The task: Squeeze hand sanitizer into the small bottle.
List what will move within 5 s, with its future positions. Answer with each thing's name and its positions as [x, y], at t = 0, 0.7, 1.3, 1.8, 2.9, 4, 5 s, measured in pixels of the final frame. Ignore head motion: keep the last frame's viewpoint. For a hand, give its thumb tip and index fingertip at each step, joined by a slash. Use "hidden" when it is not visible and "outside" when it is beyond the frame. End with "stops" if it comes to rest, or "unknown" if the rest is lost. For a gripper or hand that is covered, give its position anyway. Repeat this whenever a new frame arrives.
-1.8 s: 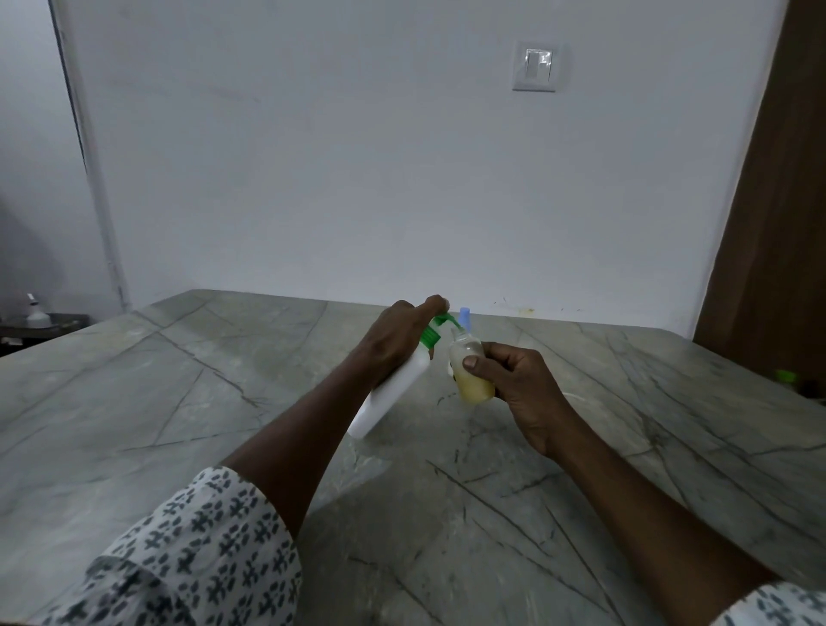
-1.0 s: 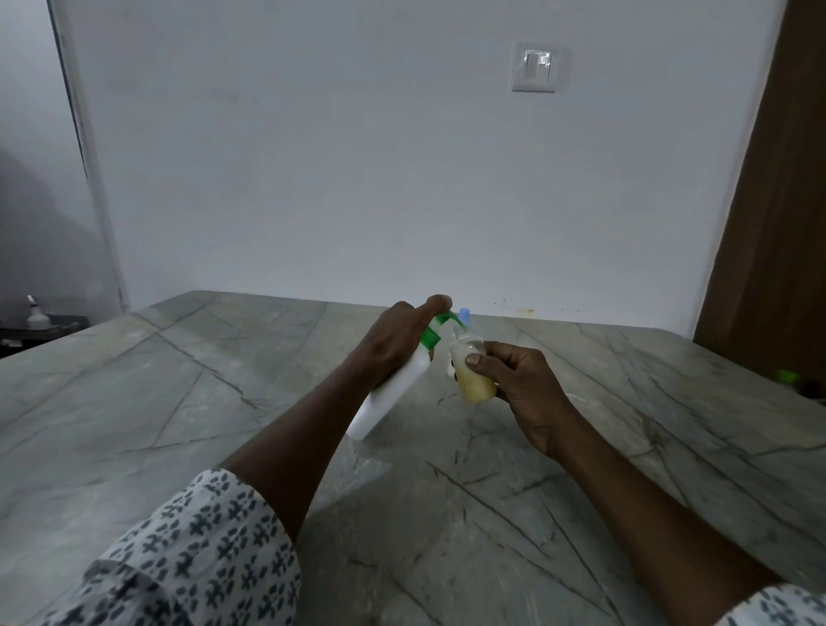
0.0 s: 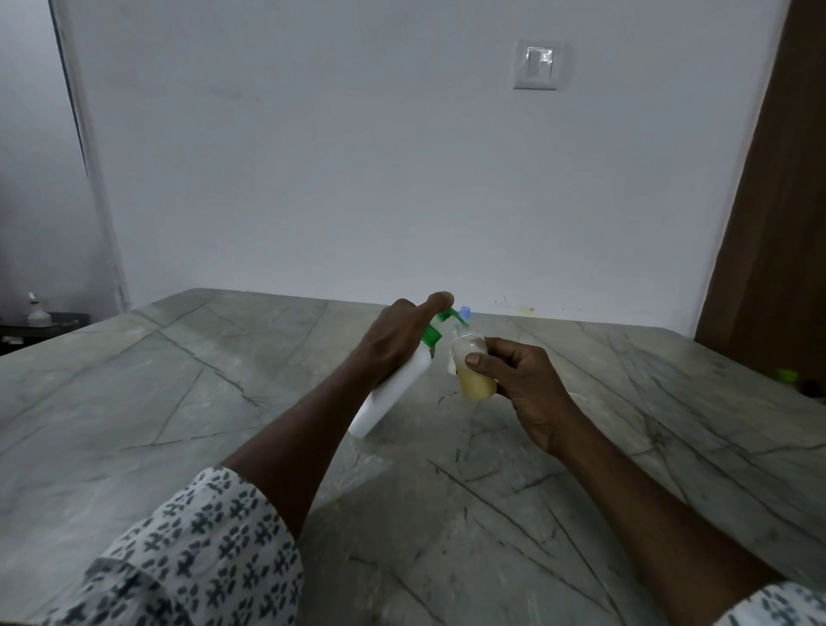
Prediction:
white sanitizer bottle with green pump: [401, 374] [402, 374] [400, 376] [402, 375] [400, 373] [380, 351] [368, 348]
small bottle with yellow liquid: [474, 368] [473, 368] [471, 370] [472, 369] [470, 366] [467, 368] [472, 390]
left hand: [448, 295]/[440, 343] [451, 294]/[439, 346] [444, 300]/[443, 334] [445, 297]/[444, 332] [450, 292]/[443, 341] [370, 265]/[414, 319] [381, 362]/[346, 294]
right hand: [468, 354]/[464, 339] [476, 354]/[462, 347] [471, 359]/[457, 352] [471, 356]/[460, 348] [470, 354]/[462, 343] [468, 360]/[460, 347] [468, 384]/[471, 365]

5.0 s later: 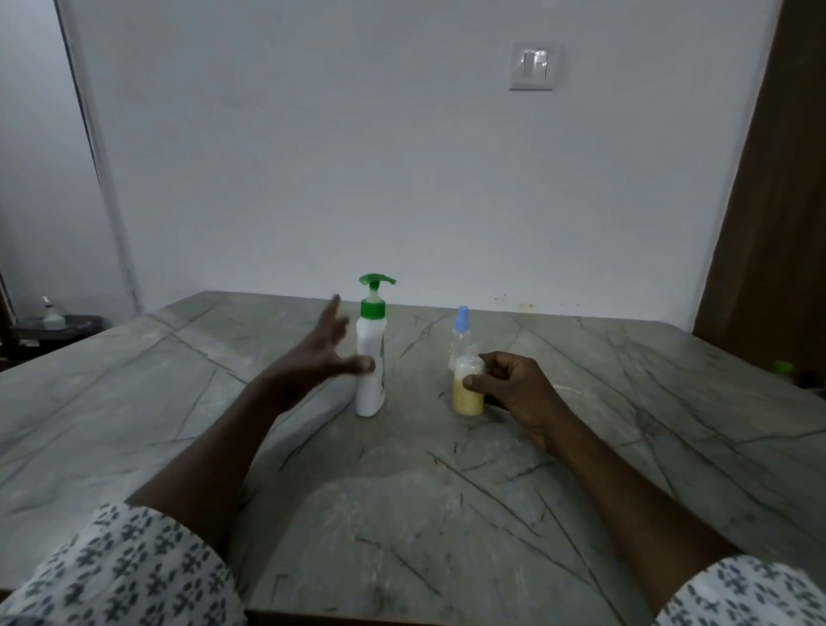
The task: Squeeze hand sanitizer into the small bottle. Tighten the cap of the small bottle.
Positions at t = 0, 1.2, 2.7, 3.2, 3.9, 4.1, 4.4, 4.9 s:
white spray cap: hidden [515, 383] [470, 319] [468, 337] [464, 341] stops
left hand: [381, 362]/[348, 297] [472, 400]/[447, 368] [477, 393]/[453, 367] stops
right hand: [465, 381]/[467, 363] [525, 361]/[522, 340] [473, 330]/[474, 296] [463, 353]/[474, 305] [457, 357]/[456, 348] [463, 354]/[453, 346] [453, 359]/[459, 356] [462, 354]/[470, 308]

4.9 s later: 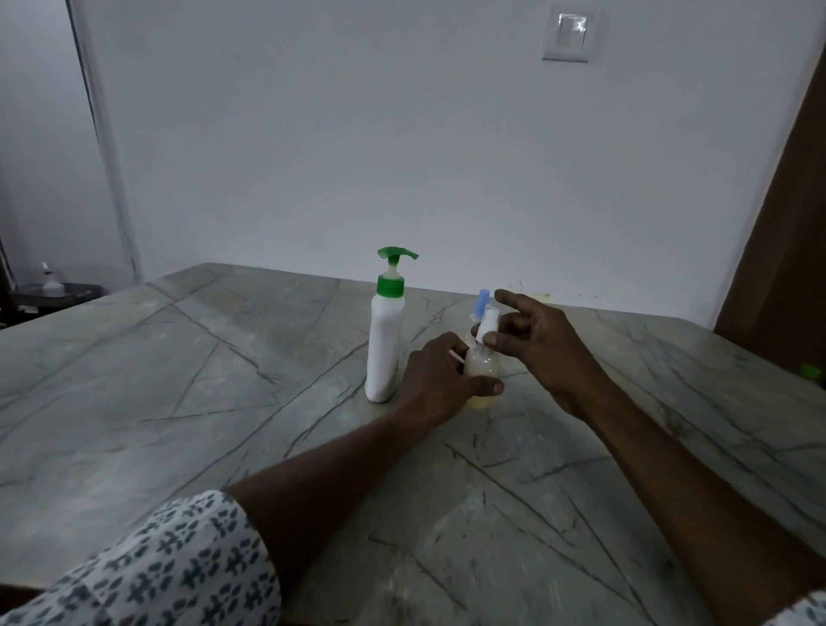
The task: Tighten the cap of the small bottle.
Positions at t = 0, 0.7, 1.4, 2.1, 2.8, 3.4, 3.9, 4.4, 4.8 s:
right hand: [485, 339]/[496, 290] [493, 343]/[488, 299] [488, 340]/[486, 338] [479, 337]/[483, 330] [477, 346]/[496, 352] [488, 337]/[483, 330] [490, 334]/[484, 324] [486, 343]/[485, 343] [489, 338]/[496, 346]

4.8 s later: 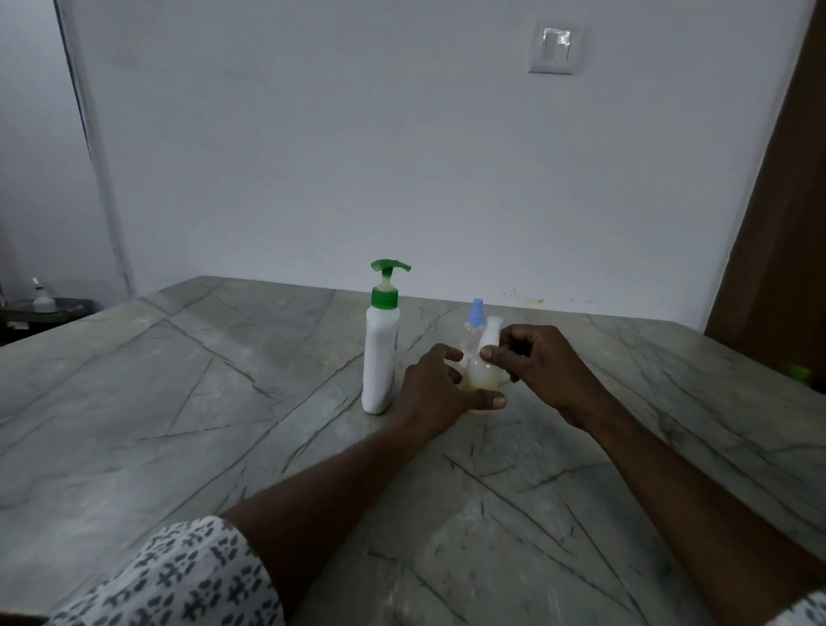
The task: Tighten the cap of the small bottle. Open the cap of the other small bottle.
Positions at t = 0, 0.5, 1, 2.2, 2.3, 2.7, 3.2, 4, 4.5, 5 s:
small bottle with yellow liquid: [484, 381] [531, 350] [535, 350] [549, 342] stops
white spray cap: [492, 334] [537, 310] [543, 313] stops
small clear bottle: [471, 345] [471, 345] [471, 345] [477, 371] [479, 378] stops
blue spray cap: [476, 312] [476, 312] [476, 312] [484, 332] [483, 338] [479, 339] [477, 339] [478, 336] [474, 335] [494, 308]
left hand: [508, 395]/[463, 353] [466, 398]/[460, 368] [465, 394]/[460, 366] [497, 384]/[465, 352] [495, 390]/[469, 367] [490, 391]/[465, 377] [486, 391]/[461, 380] [487, 391]/[465, 374] stops
right hand: [483, 348]/[490, 356] [529, 320]/[545, 333] [535, 325]/[550, 340] [469, 367]/[482, 370] [467, 373]/[475, 371] [463, 346]/[488, 357] [461, 350]/[480, 343] [468, 341]/[471, 343] [473, 341]/[469, 341] [490, 317]/[482, 313]

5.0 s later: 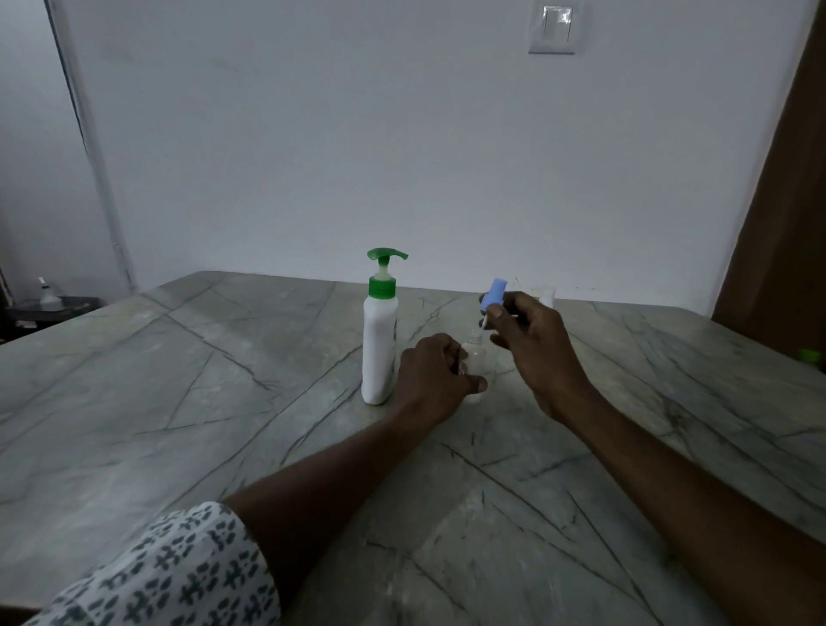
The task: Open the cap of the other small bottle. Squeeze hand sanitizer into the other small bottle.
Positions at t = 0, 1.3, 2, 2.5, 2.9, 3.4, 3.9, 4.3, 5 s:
white sanitizer bottle with green pump: [379, 329] [379, 329] [379, 329] [379, 329] [384, 330] [391, 331] [400, 333] [400, 334] [384, 330]
small clear bottle: [474, 369] [476, 367] [474, 369] [472, 370] [471, 369] [476, 342] [470, 247] [469, 248] [471, 306]
blue spray cap: [494, 296] [502, 376] stops
left hand: [489, 380]/[464, 360] [495, 385]/[462, 343] [462, 313]/[452, 282] [424, 309]/[350, 231] [411, 322]/[368, 233] [420, 325]/[388, 235] [425, 331]/[409, 237] [425, 334]/[416, 239] [412, 327]/[404, 247]
right hand: [491, 305]/[482, 301] [505, 381]/[512, 345] [479, 355]/[488, 316] [454, 374]/[470, 345] [453, 376]/[470, 355] [454, 341]/[468, 321] [445, 249]/[467, 235] [447, 255]/[463, 241] [451, 319]/[466, 292]

